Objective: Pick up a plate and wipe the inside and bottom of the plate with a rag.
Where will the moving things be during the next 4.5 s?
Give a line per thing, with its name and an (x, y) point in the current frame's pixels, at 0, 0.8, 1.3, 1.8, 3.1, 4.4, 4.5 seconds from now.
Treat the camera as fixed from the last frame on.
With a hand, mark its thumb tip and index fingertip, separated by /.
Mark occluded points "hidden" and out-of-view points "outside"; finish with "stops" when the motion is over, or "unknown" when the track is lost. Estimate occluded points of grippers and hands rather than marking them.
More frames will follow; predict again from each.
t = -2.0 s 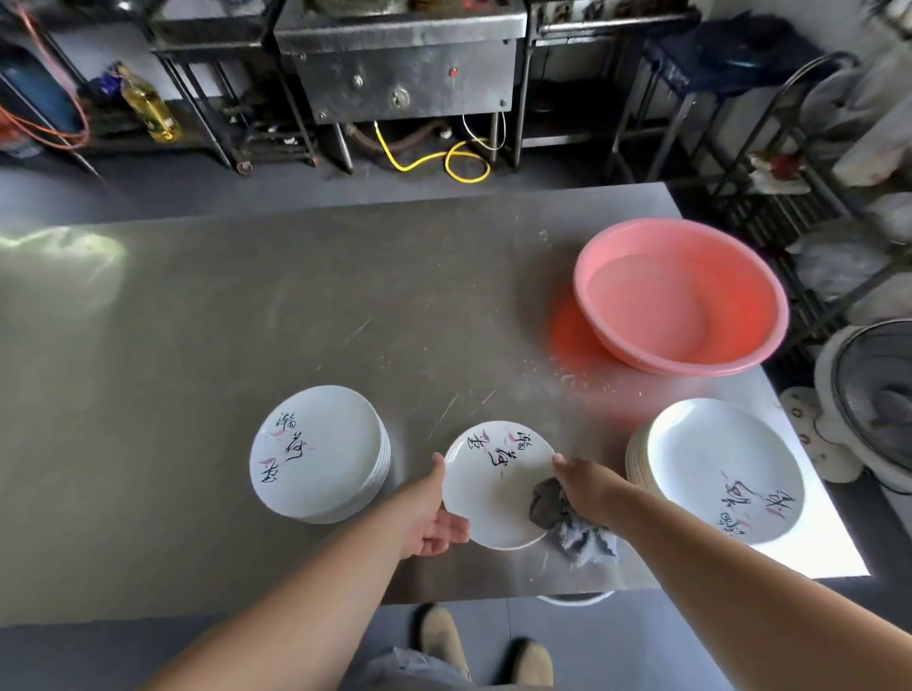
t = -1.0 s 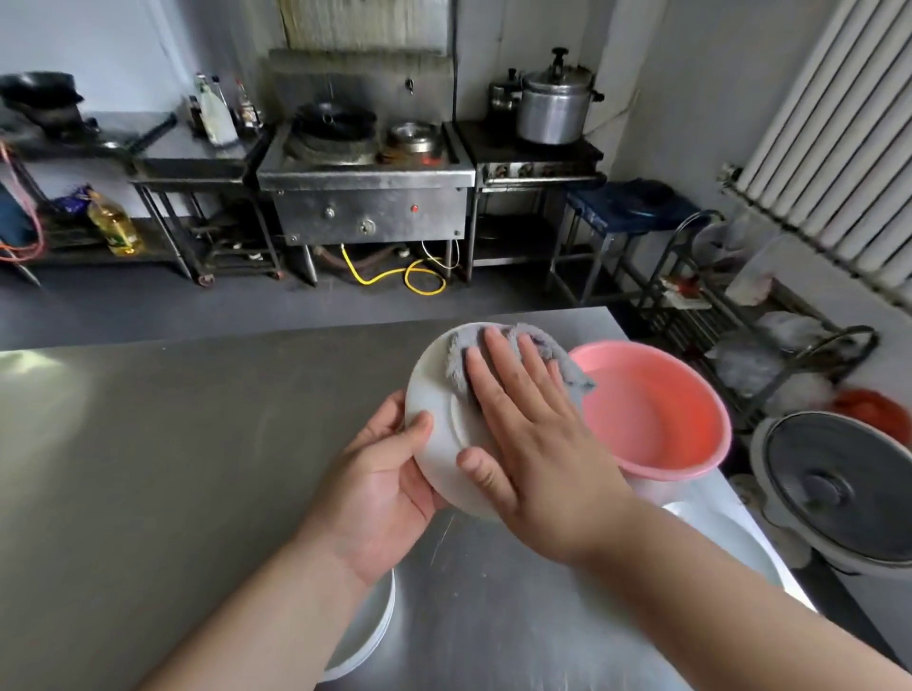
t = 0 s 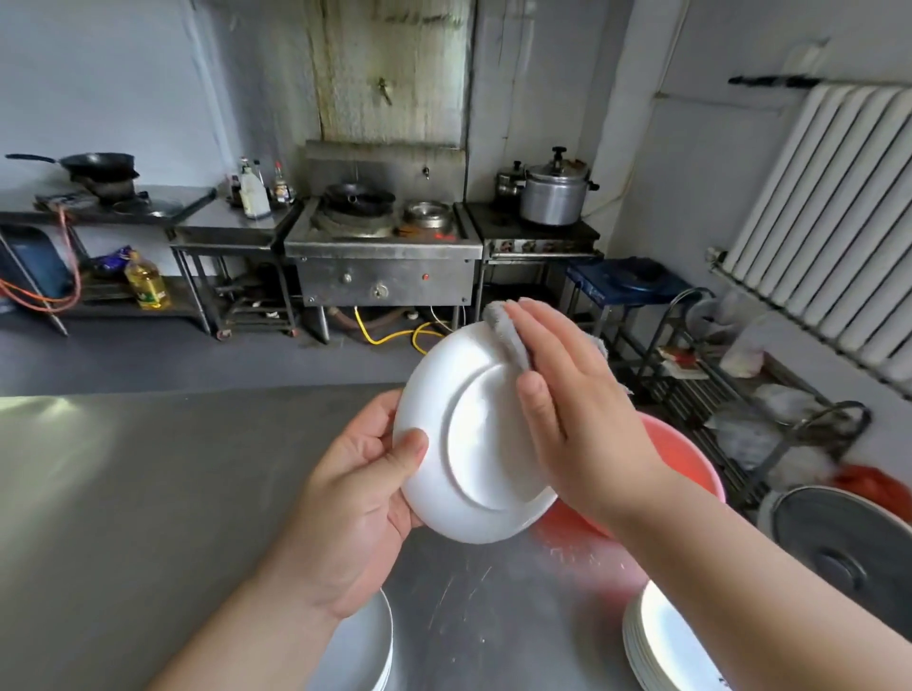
white plate with black calligraphy: (482, 432) (455, 427) (450, 423) (421, 418) (439, 427) (748, 478) (785, 515)
gray rag: (510, 336) (501, 335) (501, 348) (478, 344) (498, 367) (910, 524) (905, 502)
left hand: (427, 434)/(452, 396) (383, 433)/(403, 388) (374, 427)/(396, 382) (356, 404)/(387, 356) (378, 413)/(429, 392) (771, 494)/(803, 488) (813, 529)/(820, 502)
right hand: (521, 367)/(511, 310) (506, 363)/(507, 304) (508, 387)/(509, 322) (496, 393)/(491, 318) (503, 395)/(507, 334) (874, 587)/(815, 490) outside/(864, 469)

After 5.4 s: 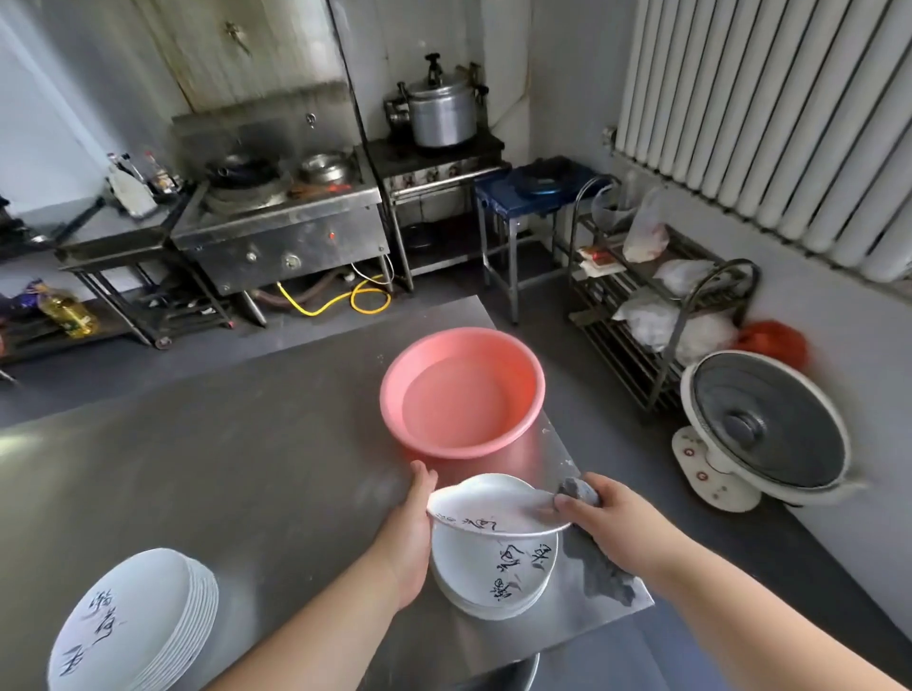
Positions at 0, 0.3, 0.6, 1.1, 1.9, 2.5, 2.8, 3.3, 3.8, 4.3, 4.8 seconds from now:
white plate with black calligraphy: (499, 510) (497, 535) (496, 542) (493, 539) (488, 533) stops
white plate with black calligraphy: (118, 621) (118, 621) (118, 621) (118, 621) (118, 621) (108, 627) (102, 616) (226, 568) (306, 596) (288, 590) (288, 590)
gray rag: (593, 539) (567, 525) (559, 529) (569, 497) (242, 534) (188, 579) (202, 578) (328, 574) (391, 604) (339, 571) (319, 574)
left hand: (426, 461)/(448, 473) (459, 524)/(442, 491) (463, 544)/(434, 498) (457, 544)/(423, 494) (88, 634)/(83, 615) (57, 651)/(33, 681) (54, 635)/(28, 660) (215, 612)/(206, 567) (302, 660)/(272, 584) (307, 657)/(278, 590) (310, 656)/(280, 592)
right hand: (559, 494)/(562, 507) (555, 532)/(551, 511) (548, 537)/(555, 519) (551, 502)/(576, 497) (221, 545)/(263, 535) (182, 573)/(203, 581) (189, 566)/(210, 580) (314, 549)/(333, 571) (377, 596)/(394, 613) (330, 583)/(341, 550) (284, 651)/(294, 582)

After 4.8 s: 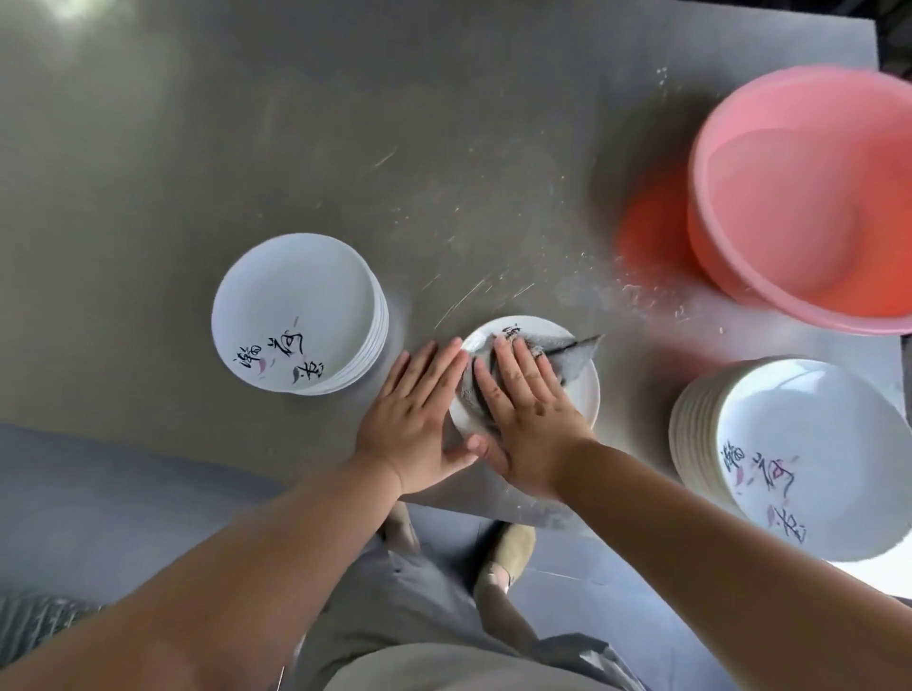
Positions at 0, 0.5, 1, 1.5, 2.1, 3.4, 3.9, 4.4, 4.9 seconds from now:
white plate with black calligraphy: (524, 385) (524, 385) (524, 385) (524, 385) (524, 385) (524, 385) (516, 410) (528, 404) (532, 385)
gray rag: (524, 368) (565, 356) (577, 367) (569, 352) (573, 355) (585, 419) (582, 414) (587, 415) (576, 427)
left hand: (483, 439)/(457, 354) (479, 437)/(459, 353) (475, 433)/(463, 354) (475, 434)/(461, 354) (475, 434)/(460, 353) (487, 432)/(445, 357) (499, 483)/(448, 417) (468, 428)/(461, 370) (486, 428)/(459, 378)
right hand: (471, 434)/(484, 357) (489, 404)/(523, 332) (532, 424)/(545, 345) (512, 401)/(551, 334) (515, 395)/(547, 329) (517, 471)/(539, 402) (526, 469)/(549, 396) (522, 475)/(548, 400) (533, 461)/(525, 440)

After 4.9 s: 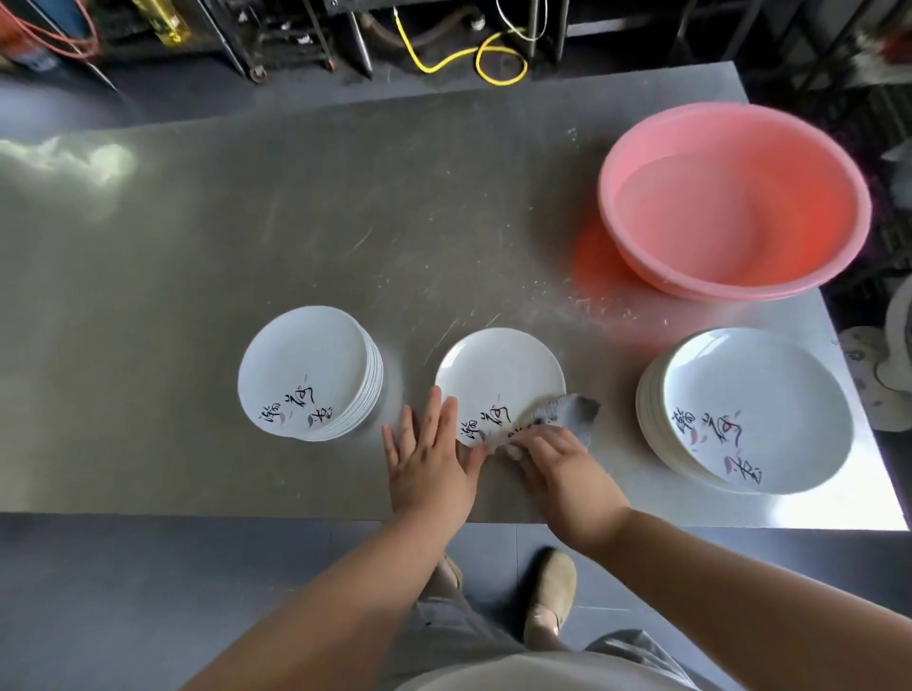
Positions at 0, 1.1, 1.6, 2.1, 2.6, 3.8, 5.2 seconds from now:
white plate with black calligraphy: (500, 390) (477, 320) (556, 267) (686, 359) (592, 321) (35, 144) (87, 172)
gray rag: (553, 425) (629, 310) (597, 157) (627, 159) (566, 35) outside (183, 37)
left hand: (478, 441)/(450, 404) (402, 298)/(420, 270) (459, 240)/(481, 178) (554, 277)/(566, 191) (460, 224)/(510, 113) outside/(18, 28) outside/(191, 101)
right hand: (521, 460)/(513, 445) (675, 244)/(641, 231) (557, 294)/(557, 107) (603, 246)/(601, 54) (629, 36)/outside outside (199, 129)/outside

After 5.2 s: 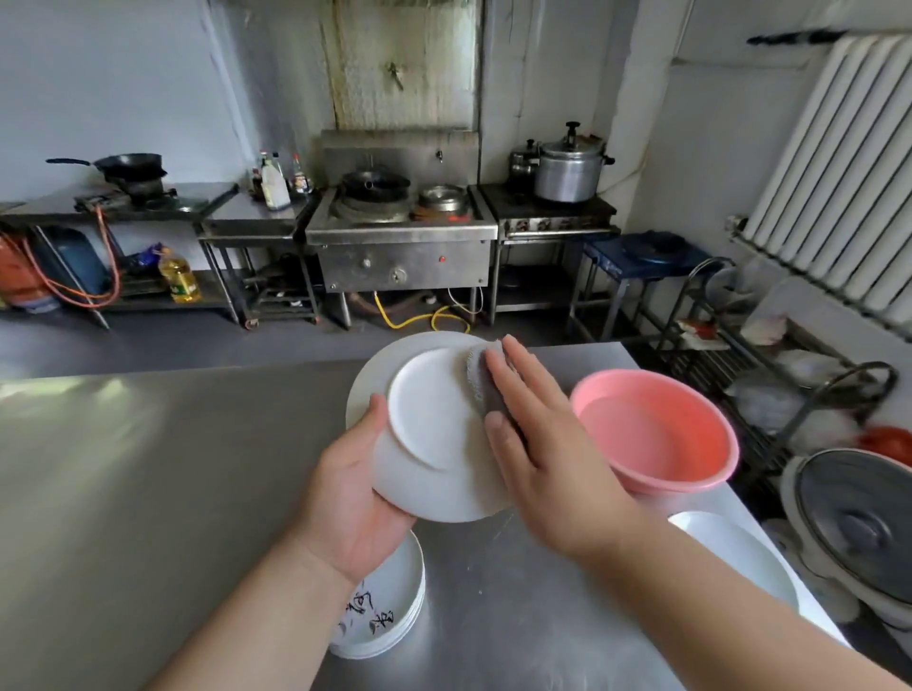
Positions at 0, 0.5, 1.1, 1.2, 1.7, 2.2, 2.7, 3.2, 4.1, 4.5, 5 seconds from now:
white plate with black calligraphy: (437, 426) (501, 394) (608, 414) (626, 395) (751, 435) (793, 521) (766, 531) (727, 580) (716, 563) stops
white plate with black calligraphy: (378, 588) (378, 588) (378, 588) (378, 588) (378, 588) (378, 588) (378, 588) (378, 588) (378, 588) (378, 588) (362, 575)
gray rag: (487, 380) (564, 404) (674, 432) (691, 399) (827, 398) outside (867, 563) (796, 574) (688, 493) (507, 515) (419, 544)
left hand: (384, 395)/(443, 392) (466, 393)/(519, 385) (576, 387)/(633, 402) (589, 380)/(652, 386) (701, 407)/(744, 400) (738, 474)/(760, 472) (725, 497)/(680, 470) (684, 573)/(647, 523) (546, 525)/(531, 505) (332, 584)/(320, 572) (303, 599)/(290, 613)
right hand: (495, 411)/(493, 350) (542, 439)/(567, 373) (604, 493)/(602, 416) (659, 463)/(638, 391) (840, 415)/(792, 381) (860, 482)/(857, 531) (824, 528)/(825, 511) (790, 581)/(780, 565) (677, 495)/(681, 493) (496, 522)/(503, 516) (416, 551)/(425, 549)

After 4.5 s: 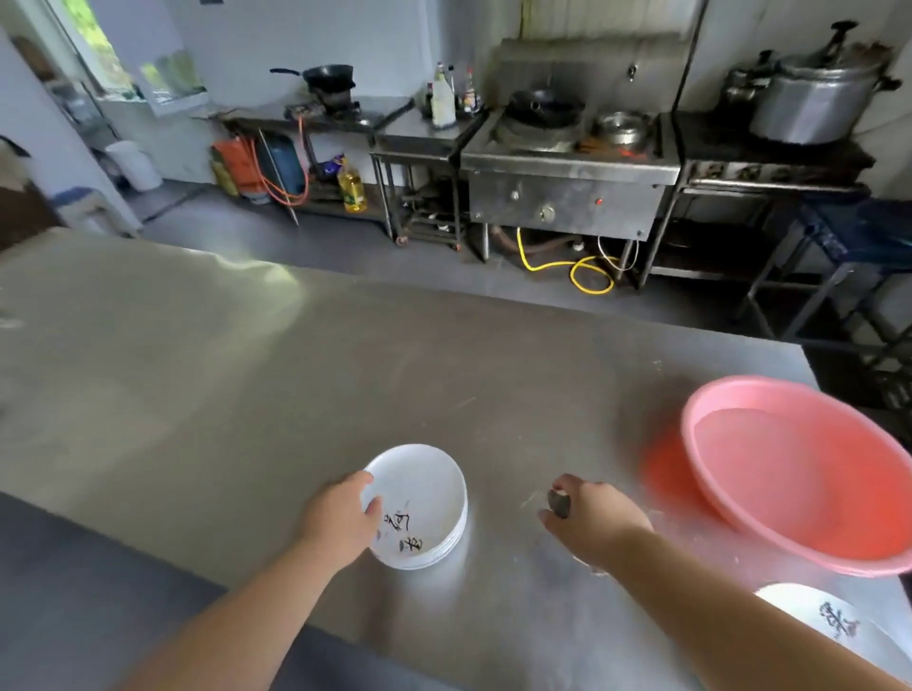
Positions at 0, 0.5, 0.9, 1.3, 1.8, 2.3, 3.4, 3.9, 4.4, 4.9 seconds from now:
white plate with black calligraphy: (413, 500) (407, 500) (416, 484) (507, 502) (559, 589) (558, 580) stops
gray rag: (559, 503) (464, 493) (478, 491) (574, 566) (629, 667) (589, 565) (573, 560) (571, 544) (557, 536) (584, 536)
left hand: (375, 497)/(370, 482) (354, 497)/(341, 505) (367, 482)/(351, 485) (470, 512)/(464, 484) (522, 602)/(511, 569) (525, 625)/(505, 548) (521, 631)/(506, 549) (517, 628)/(508, 550) (517, 625)/(506, 550) (516, 619)/(503, 545)
right hand: (543, 505)/(555, 501) (459, 498)/(468, 499) (475, 492)/(478, 495) (572, 539)/(571, 540) (612, 622)/(621, 630) (585, 576)/(600, 545) (521, 602)/(538, 543) (535, 595)/(542, 531) (522, 583)/(531, 522) (553, 577)/(574, 522)

